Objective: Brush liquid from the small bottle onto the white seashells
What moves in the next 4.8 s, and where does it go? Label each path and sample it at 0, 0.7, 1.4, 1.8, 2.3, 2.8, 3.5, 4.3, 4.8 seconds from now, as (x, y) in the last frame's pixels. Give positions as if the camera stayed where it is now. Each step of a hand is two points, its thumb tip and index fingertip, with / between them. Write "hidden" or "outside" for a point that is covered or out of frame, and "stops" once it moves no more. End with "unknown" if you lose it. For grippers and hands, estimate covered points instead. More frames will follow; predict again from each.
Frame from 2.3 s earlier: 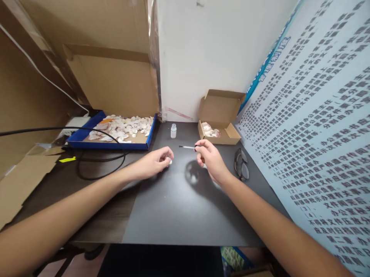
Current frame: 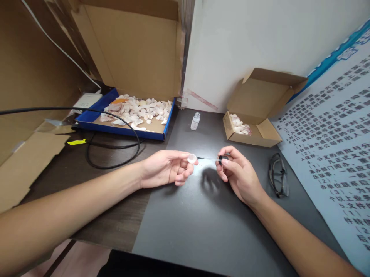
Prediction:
small black-capped applicator brush: (212, 159) (213, 160) (212, 159) (215, 157) (207, 104) (202, 106) (203, 106) (203, 106) (206, 107)
white seashell: (192, 158) (192, 158) (192, 164) (192, 163) (188, 162) (188, 165) stops
left hand: (192, 156)/(197, 164) (197, 162)/(196, 159) (199, 166)/(195, 159) (198, 165)/(194, 162) (192, 164)/(192, 163) (186, 170)/(192, 168) (187, 171)/(192, 171) stops
right hand: (221, 159)/(221, 157) (221, 159)/(220, 158) (218, 159)/(219, 156) (225, 155)/(225, 152) (210, 99)/(210, 99) (202, 102)/(201, 102) (202, 102)/(201, 103) (203, 101)/(202, 104) (206, 100)/(205, 103)

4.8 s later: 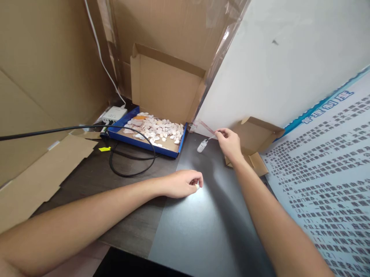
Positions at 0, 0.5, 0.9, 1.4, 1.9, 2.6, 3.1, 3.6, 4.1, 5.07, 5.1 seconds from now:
small black-capped applicator brush: (214, 137) (210, 136) (210, 136) (210, 135) (212, 137) (211, 137) (223, 149) (219, 175) (216, 175) stops
white seashell: (197, 185) (197, 186) (197, 187) (197, 186) (197, 186) (197, 186) (199, 181) (203, 179) stops
left hand: (196, 188)/(200, 189) (196, 188)/(201, 191) (196, 188)/(200, 190) (196, 188)/(200, 191) (196, 188)/(200, 191) (197, 189)/(200, 191) (203, 184)/(203, 179) (209, 182)/(202, 176) (209, 181)/(200, 180) stops
right hand: (216, 133)/(214, 133) (211, 133)/(209, 133) (210, 134)/(207, 133) (210, 131)/(208, 134) (213, 132)/(211, 136) (211, 133)/(209, 136) (227, 146)/(222, 148) (227, 173)/(220, 172) (222, 176)/(217, 174) (222, 180)/(218, 176) (222, 180)/(218, 176)

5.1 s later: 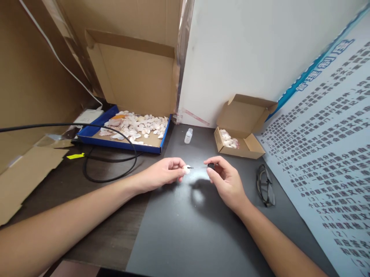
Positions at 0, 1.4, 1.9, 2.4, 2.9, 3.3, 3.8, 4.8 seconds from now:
left hand: (192, 171)/(185, 174) (192, 177)/(184, 178) (189, 179)/(184, 178) (192, 177)/(184, 176) stops
right hand: (207, 170)/(204, 166) (205, 164)/(209, 169) (202, 163)/(208, 169) (205, 164)/(210, 168) (204, 167)/(208, 166) (206, 167)/(210, 167) stops

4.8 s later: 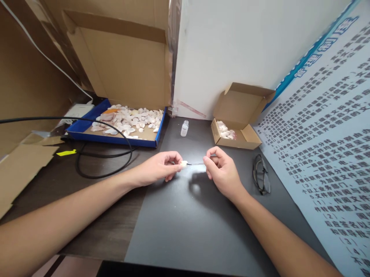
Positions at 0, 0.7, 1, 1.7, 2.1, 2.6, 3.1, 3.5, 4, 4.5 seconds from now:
small black-capped applicator brush: (201, 163) (195, 161) (194, 163) (199, 156) (198, 158) (196, 159) (195, 161) (193, 160) (194, 160) (198, 160)
white seashell: (184, 164) (181, 161) (181, 162) (179, 166) (176, 167) (180, 162) (179, 166) (178, 164) (180, 163) (183, 164)
left hand: (188, 166)/(180, 168) (186, 170)/(180, 168) (185, 170)/(181, 167) (182, 170)/(179, 167) (182, 170)/(180, 167) (185, 167)/(181, 166) (186, 171)/(177, 172) (184, 171)/(176, 170) (186, 170)/(180, 168) (189, 167)/(182, 169)

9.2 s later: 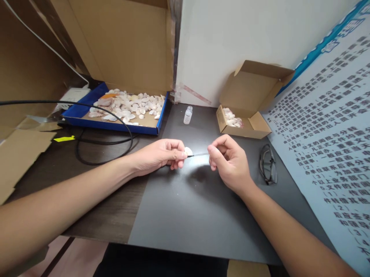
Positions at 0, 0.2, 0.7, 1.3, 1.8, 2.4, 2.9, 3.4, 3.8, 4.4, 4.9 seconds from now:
small black-capped applicator brush: (203, 155) (205, 153) (209, 151) (206, 152) (206, 152) (209, 149) (206, 151) (203, 152) (203, 152) (201, 152) (207, 156)
white seashell: (188, 152) (187, 153) (189, 152) (190, 153) (190, 156) (190, 158) stops
left hand: (191, 156)/(181, 159) (191, 156)/(182, 159) (190, 156)/(182, 159) (190, 159)/(182, 160) (190, 160)/(183, 160) (191, 164)/(184, 164) stops
right hand: (207, 147)/(213, 153) (207, 146)/(214, 152) (213, 144)/(219, 151) (213, 146)/(218, 147) (213, 146)/(219, 146) (210, 147)/(219, 148) (210, 148)/(218, 149) (206, 149)/(214, 150) (206, 150)/(214, 150) (204, 153)/(213, 150) (209, 150)/(217, 153)

